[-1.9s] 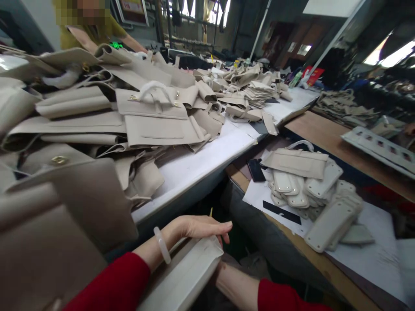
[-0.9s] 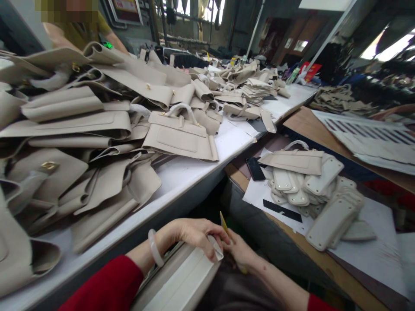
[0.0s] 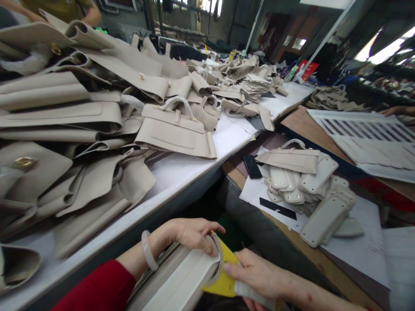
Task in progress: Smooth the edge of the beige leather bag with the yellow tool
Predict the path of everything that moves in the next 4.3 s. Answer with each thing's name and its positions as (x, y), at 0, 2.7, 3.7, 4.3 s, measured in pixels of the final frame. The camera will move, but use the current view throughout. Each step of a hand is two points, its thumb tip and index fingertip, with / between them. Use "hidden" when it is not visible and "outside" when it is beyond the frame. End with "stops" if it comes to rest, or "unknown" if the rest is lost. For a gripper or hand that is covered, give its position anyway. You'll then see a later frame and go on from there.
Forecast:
beige leather handbag: (176, 278) (175, 309) (184, 281) (187, 285)
yellow curved-edge smoothing tool: (227, 272) (209, 217) (214, 221) (217, 229)
left hand: (216, 260)/(225, 233) (201, 238)/(200, 249) (202, 239)/(205, 221) (204, 236)/(207, 230)
right hand: (223, 266)/(228, 282) (207, 221)/(210, 223) (198, 220)/(209, 214) (199, 224)/(209, 222)

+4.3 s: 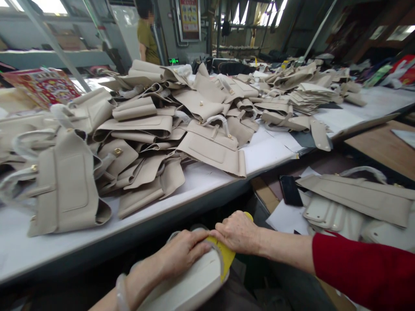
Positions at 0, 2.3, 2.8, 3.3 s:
beige leather handbag: (188, 283) hidden hidden (161, 289)
yellow curved-edge smoothing tool: (228, 244) (121, 280) (107, 286) (110, 289)
right hand: (212, 231)/(223, 234) (84, 296)/(120, 271) outside/(105, 284) outside/(105, 287)

